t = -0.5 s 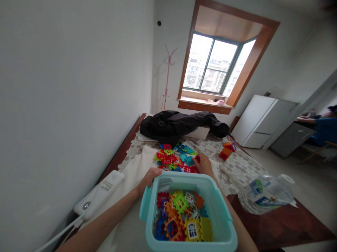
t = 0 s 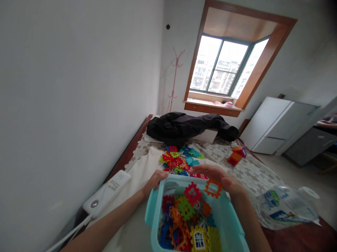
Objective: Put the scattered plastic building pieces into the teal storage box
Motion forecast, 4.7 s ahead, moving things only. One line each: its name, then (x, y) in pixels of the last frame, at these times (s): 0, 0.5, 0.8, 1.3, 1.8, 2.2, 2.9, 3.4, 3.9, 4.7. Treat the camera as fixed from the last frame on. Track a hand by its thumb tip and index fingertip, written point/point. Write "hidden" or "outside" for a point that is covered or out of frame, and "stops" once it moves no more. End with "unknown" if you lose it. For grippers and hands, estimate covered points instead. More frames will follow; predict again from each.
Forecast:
teal storage box: (194, 218) (193, 223) (193, 225) (193, 229) (192, 229) (193, 229) (193, 227) (194, 228) (194, 226) (192, 229)
pink and orange building pieces: (203, 190) (195, 222) (195, 222) (195, 222) (195, 222) (195, 222) (195, 222) (195, 222) (195, 222) hidden
teal and red building pieces: (191, 162) (191, 162) (196, 162) (191, 165) (190, 166) (194, 163) (177, 169) (180, 172) (204, 186) (165, 243)
right hand: (230, 177)/(199, 167) (192, 170)/(192, 161) (195, 165)/(197, 158) (190, 167)/(191, 164) (189, 168)/(189, 163) (191, 165)/(192, 161) (176, 173)/(172, 163) (177, 176)/(173, 165) (208, 203)/(190, 179) (205, 190)/(202, 180)

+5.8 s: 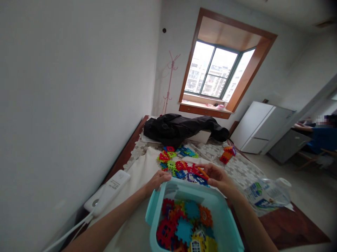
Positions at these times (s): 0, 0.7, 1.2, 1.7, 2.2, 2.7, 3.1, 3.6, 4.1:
orange, red and blue building pieces: (203, 174) (193, 218) stops
red and purple building pieces: (193, 173) (193, 173) (193, 172) (193, 175) (195, 173) (193, 169) (199, 163) (172, 202) (172, 202)
right hand: (208, 180)/(206, 175) (198, 174)/(194, 169) (200, 169)/(198, 169) (191, 180)/(189, 172) (194, 177)/(194, 170) (192, 173)/(194, 171) (200, 169)/(200, 167) (186, 167)/(182, 162) (190, 162)/(189, 163)

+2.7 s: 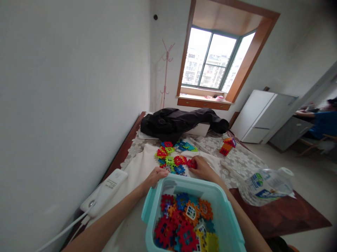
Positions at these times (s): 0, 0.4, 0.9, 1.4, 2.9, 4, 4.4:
red and purple building pieces: (192, 164) (198, 158) (169, 199) stops
red and blue building pieces: (180, 161) (180, 161) (180, 161) (184, 160) (183, 169) (197, 162) (180, 210)
right hand: (191, 167)/(193, 165) (198, 164)/(199, 161) (184, 162)/(180, 158) (188, 157)/(188, 158) (180, 175)/(183, 167) (200, 167)/(199, 163) (219, 184)/(210, 182)

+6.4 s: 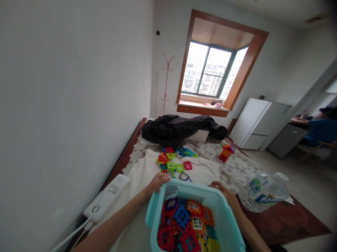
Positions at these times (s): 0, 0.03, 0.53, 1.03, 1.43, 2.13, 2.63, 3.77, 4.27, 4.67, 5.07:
teal storage box: (193, 220) (193, 221) (193, 222) (190, 213) (187, 200) (191, 202) (191, 214) (190, 210) (190, 210) (191, 213) (192, 218)
orange and purple building pieces: hidden hidden hidden (188, 182) (188, 181) (182, 178) (194, 165) (183, 178) (183, 178) (197, 164) (170, 212)
left hand: (171, 177)/(164, 186) (171, 177)/(164, 186) (171, 177)/(164, 185) (171, 178)/(168, 188) (169, 180)/(171, 190) (170, 178)/(171, 188) (169, 178)/(169, 188) (171, 176)/(169, 186) (170, 177)/(168, 186) (171, 177)/(167, 187) (170, 178)/(165, 186)

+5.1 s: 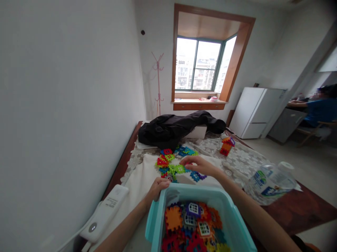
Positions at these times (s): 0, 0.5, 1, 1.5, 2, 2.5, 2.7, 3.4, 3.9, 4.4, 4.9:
lime green building pieces: (179, 169) (177, 168) (179, 167) (181, 161) (188, 214) stops
pink and teal building pieces: (189, 167) (189, 167) (189, 167) (189, 167) (189, 167) (189, 167) (188, 162) (177, 215) stops
blue and purple building pieces: (197, 176) (197, 176) (197, 176) (197, 176) (197, 176) (197, 176) (197, 176) (197, 176) (195, 177) (200, 176) (205, 175)
right hand: (185, 167)/(182, 166) (178, 173)/(175, 167) (183, 172)/(175, 165) (183, 168)/(183, 162) (195, 170)/(190, 167) (188, 172)/(186, 165) (187, 165)/(187, 163) (201, 180)/(196, 172) (194, 180)/(191, 171) unknown

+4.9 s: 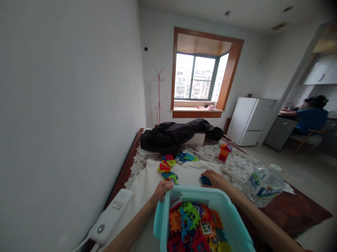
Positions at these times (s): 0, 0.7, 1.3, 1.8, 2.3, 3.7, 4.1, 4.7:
blue and purple building pieces: (205, 180) (207, 172) (200, 245) (200, 245) (200, 245) (200, 245) (200, 245) hidden
green and red building pieces: (172, 163) (172, 163) (172, 163) (170, 163) (188, 171) (190, 223) hidden hidden
red and dark blue building pieces: (168, 157) (168, 157) (168, 157) (168, 157) (168, 157) (170, 152) (184, 225) (184, 225)
right hand: (204, 186)/(200, 177) (208, 177)/(202, 168) (175, 168)/(165, 154) (172, 169)/(165, 162) (189, 180)/(175, 166) (174, 152)/(166, 150) (174, 171)/(168, 171) (172, 169)/(167, 166)

